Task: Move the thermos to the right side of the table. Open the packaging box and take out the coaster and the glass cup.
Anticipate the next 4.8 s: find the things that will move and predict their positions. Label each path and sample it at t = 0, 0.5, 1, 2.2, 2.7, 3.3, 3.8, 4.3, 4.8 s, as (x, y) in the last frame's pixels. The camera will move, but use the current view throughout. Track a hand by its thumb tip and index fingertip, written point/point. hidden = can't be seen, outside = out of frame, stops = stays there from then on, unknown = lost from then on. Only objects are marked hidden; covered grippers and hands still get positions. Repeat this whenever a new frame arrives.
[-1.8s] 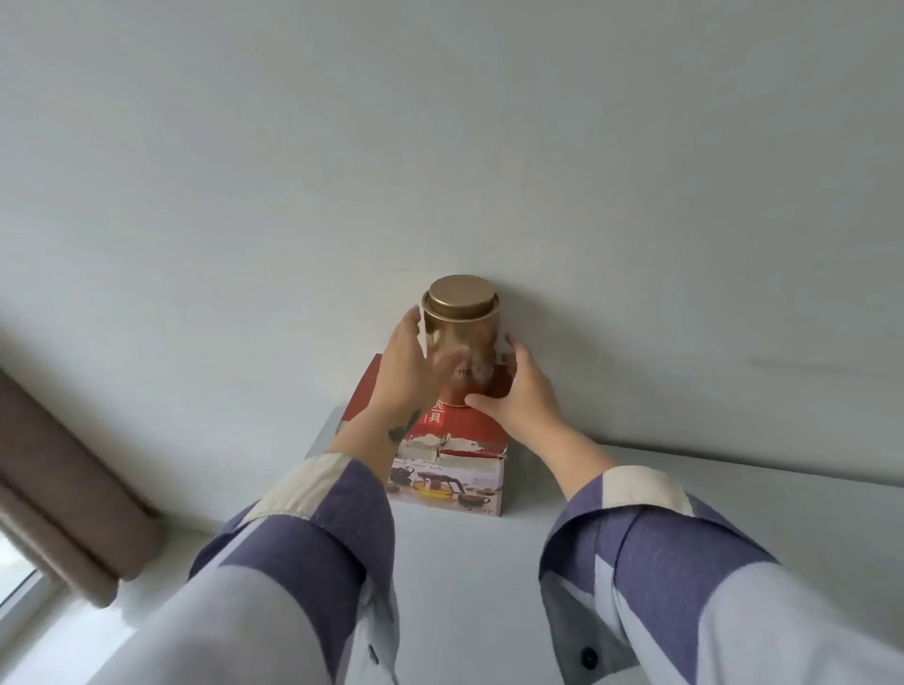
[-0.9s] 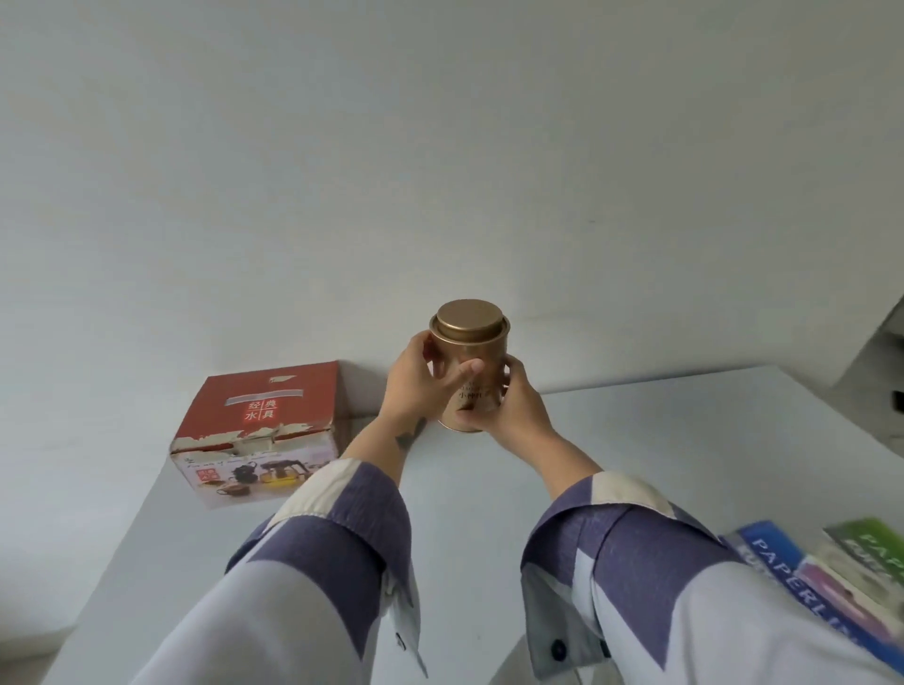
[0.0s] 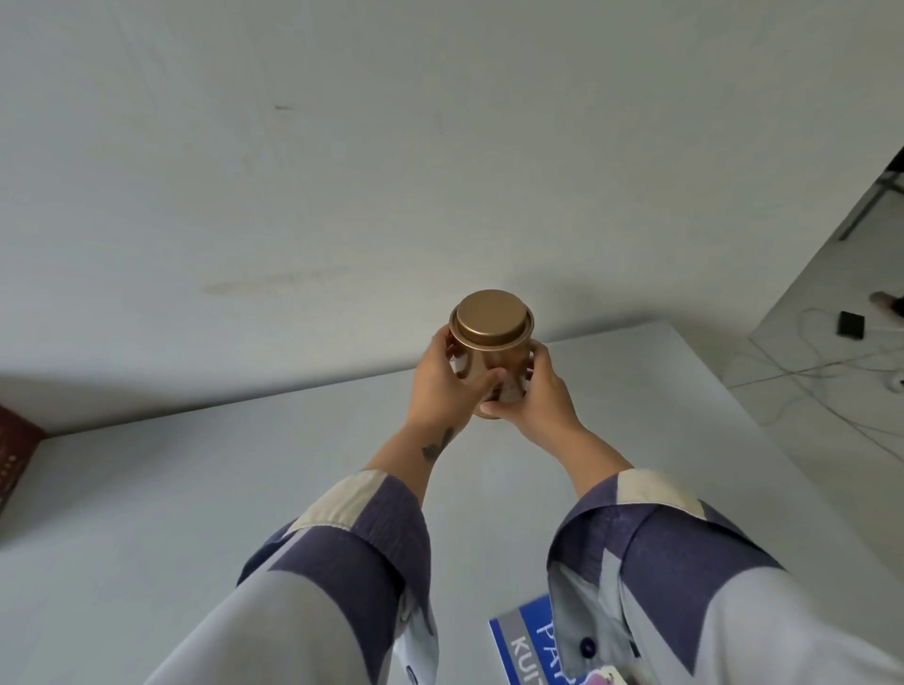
gold cylindrical thermos: (492, 350) (490, 327) (503, 336) stops
red cardboard tea set box: (14, 452) (14, 452) (14, 452) (7, 456) outside outside outside outside outside
left hand: (502, 373)/(469, 324) (497, 352)/(468, 310) (351, 388)/(340, 334) outside outside outside outside outside outside
right hand: (478, 402)/(516, 344) (476, 379)/(512, 323) (429, 418)/(466, 366) outside outside outside outside outside outside

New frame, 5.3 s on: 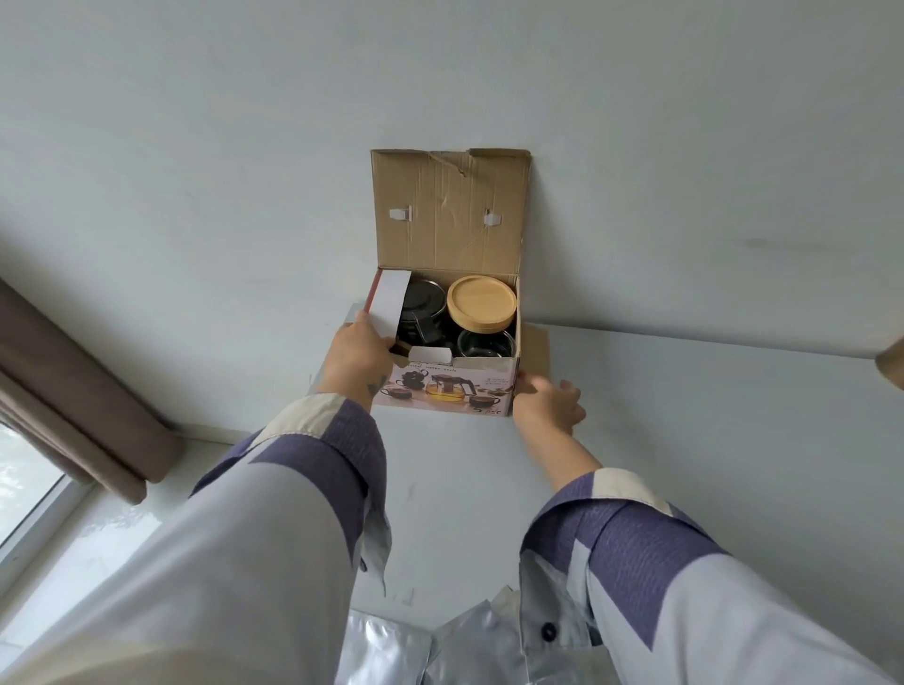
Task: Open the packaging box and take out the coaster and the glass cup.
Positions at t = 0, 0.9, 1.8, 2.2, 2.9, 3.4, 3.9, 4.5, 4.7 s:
round wooden coaster stack: (482, 302) (482, 302) (476, 296) (587, 298) (786, 366) (782, 356) stops
left hand: (376, 346)/(363, 322) (373, 325)/(374, 315) (383, 328)/(368, 312) (506, 300)/(498, 286) (707, 461)/(690, 384) (704, 460)/(692, 383) (694, 430)/(676, 382) (383, 319)/(369, 291) (372, 336)/(361, 303)
right hand: (517, 400)/(520, 378) (507, 338)/(516, 301) (446, 313)/(480, 283) (563, 306)/(593, 284) (762, 377)/(794, 358) (755, 364)/(780, 346) (745, 396)/(757, 375) (476, 323)/(460, 314) (413, 322)/(399, 313)

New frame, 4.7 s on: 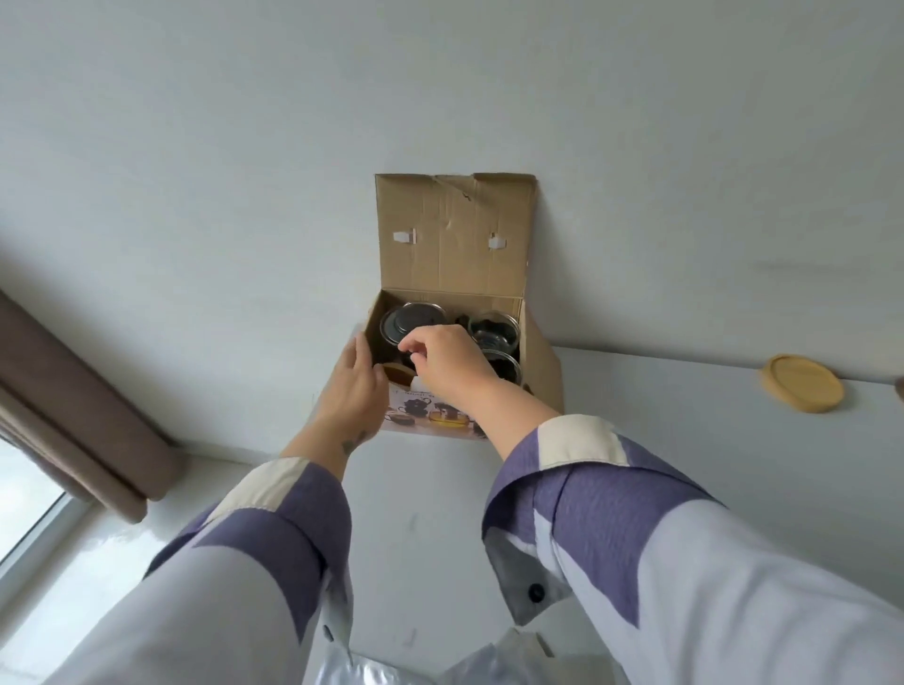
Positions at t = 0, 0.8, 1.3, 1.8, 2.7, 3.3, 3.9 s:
round wooden coaster stack: (398, 373) (391, 366) (387, 361) (436, 348) (735, 414) (704, 380) (705, 373)
left hand: (374, 363)/(363, 329) (373, 375)/(361, 329) (376, 368)/(362, 327) (420, 345)/(416, 315) (665, 439)/(650, 408) (649, 453)/(646, 425) (650, 451)/(648, 425)
right hand: (416, 350)/(401, 341) (396, 362)/(398, 371) (394, 363)/(391, 360) (439, 324)/(449, 327) (707, 423)/(742, 413) (679, 389)/(711, 373) (721, 409)/(755, 389)

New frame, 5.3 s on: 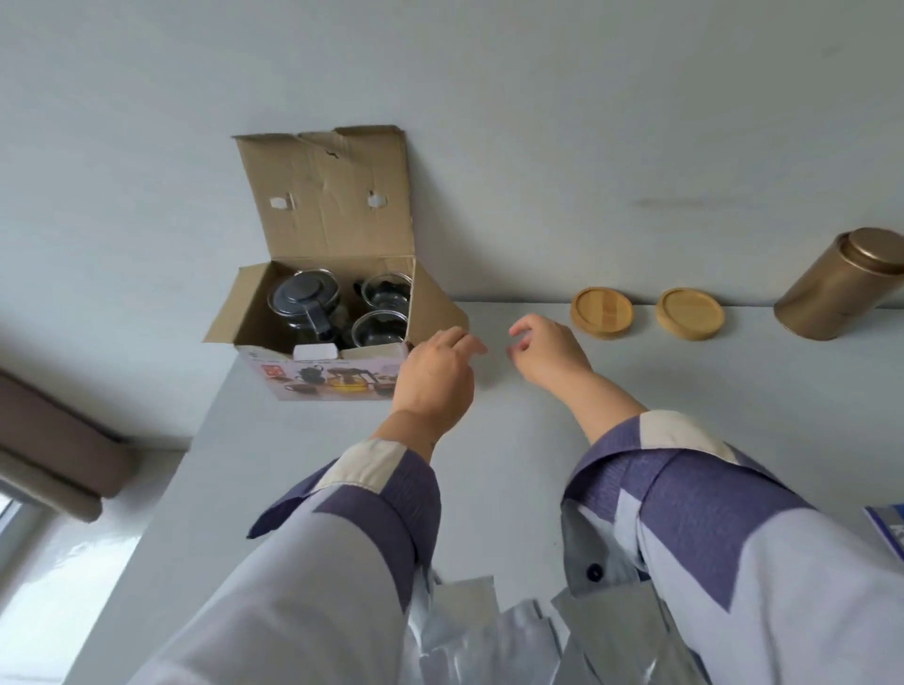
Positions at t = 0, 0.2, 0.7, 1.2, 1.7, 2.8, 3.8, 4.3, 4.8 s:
glass cup with black handle: (379, 331) (379, 331) (369, 326) (367, 298) (493, 324) (645, 413) stops
glass cup with black handle: hidden hidden hidden hidden (377, 339) hidden hidden hidden (359, 334)
left hand: (459, 357)/(480, 346) (344, 321)/(350, 291) (307, 357)/(268, 306) (311, 357)/(270, 307) (360, 336)/(354, 290) (542, 469)/(532, 428) (350, 444)/(346, 415) stops
right hand: (512, 346)/(510, 332) (412, 315)/(414, 305) (348, 352)/(390, 313) (338, 325)/(388, 278) (462, 329)/(506, 313) (612, 431)/(683, 386) (362, 326)/(371, 314) unknown

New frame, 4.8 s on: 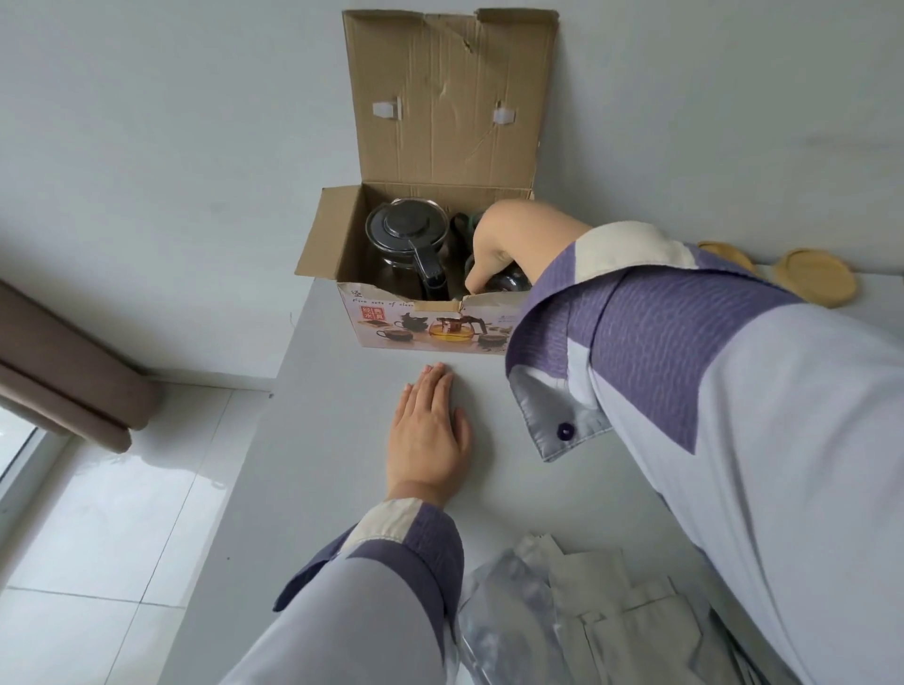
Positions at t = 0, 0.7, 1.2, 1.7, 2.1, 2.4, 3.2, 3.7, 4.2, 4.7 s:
glass cup with black handle: (501, 280) (585, 278) (773, 433) (798, 465) (805, 466) (815, 468) stops
glass cup with black handle: (473, 232) (473, 232) (473, 232) (473, 232) (473, 232) (473, 232) (488, 236) (513, 180) (599, 230) (873, 304)
left hand: (458, 403)/(447, 366) (458, 404)/(448, 369) (588, 428)/(581, 387) (583, 431)/(582, 391) (586, 429)/(583, 392) (508, 419)/(501, 384) (448, 416)/(440, 378) (451, 414)/(441, 375) (452, 414)/(442, 375) (657, 422)/(649, 385)
right hand: (464, 276)/(485, 260) (570, 254)/(581, 261) (733, 425)/(774, 411) (759, 468)/(822, 441) (772, 460)/(882, 429) (713, 365)/(728, 317) (459, 254)/(511, 208) (479, 204)/(537, 139) (579, 236)/(588, 220) (858, 294)/(846, 271)

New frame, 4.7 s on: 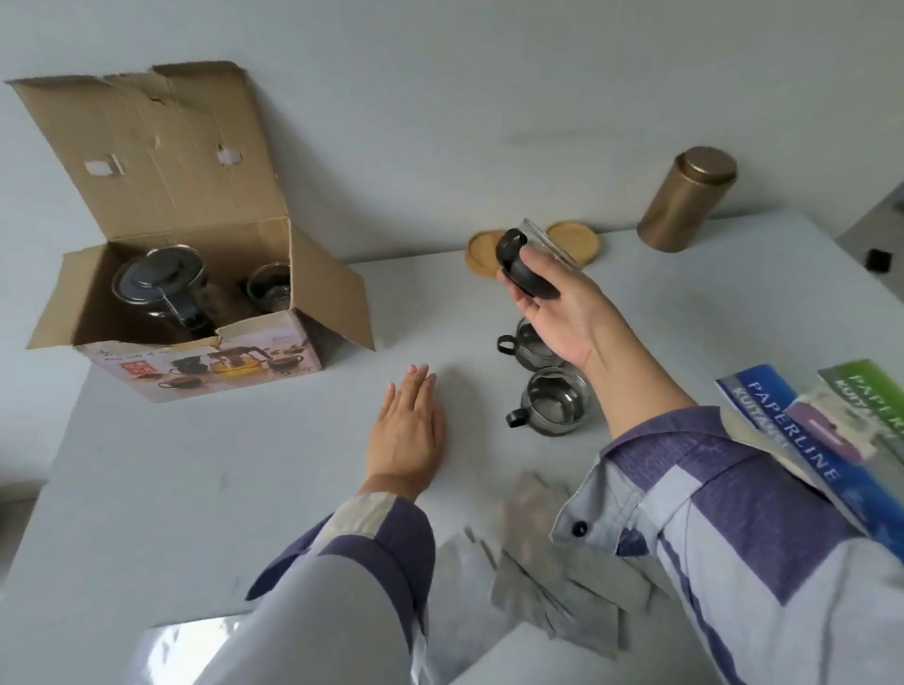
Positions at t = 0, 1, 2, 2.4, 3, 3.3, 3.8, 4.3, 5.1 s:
glass cup with black handle: (537, 260) (624, 330) (622, 334) (622, 334) (622, 334) (622, 334) (622, 334) (622, 334) hidden
glass cup with black handle: (270, 287) (270, 287) (270, 287) (270, 287) (276, 299) (273, 293) (258, 238) (313, 252) (619, 332)
left hand: (434, 397)/(430, 367) (486, 398)/(479, 372) (332, 414)/(325, 383) (252, 445)/(244, 413) (254, 447)/(244, 411) (252, 445)/(243, 409) (255, 444)/(244, 410) (257, 445)/(243, 409) (495, 430)/(482, 395)
right hand: (520, 254)/(517, 238) (597, 344)/(641, 317) (399, 310)/(397, 281) (255, 285)/(243, 256) (282, 298)/(288, 261) (277, 277)/(286, 245) (220, 265)/(276, 199) (283, 281)/(322, 219) (602, 346)/(620, 309)

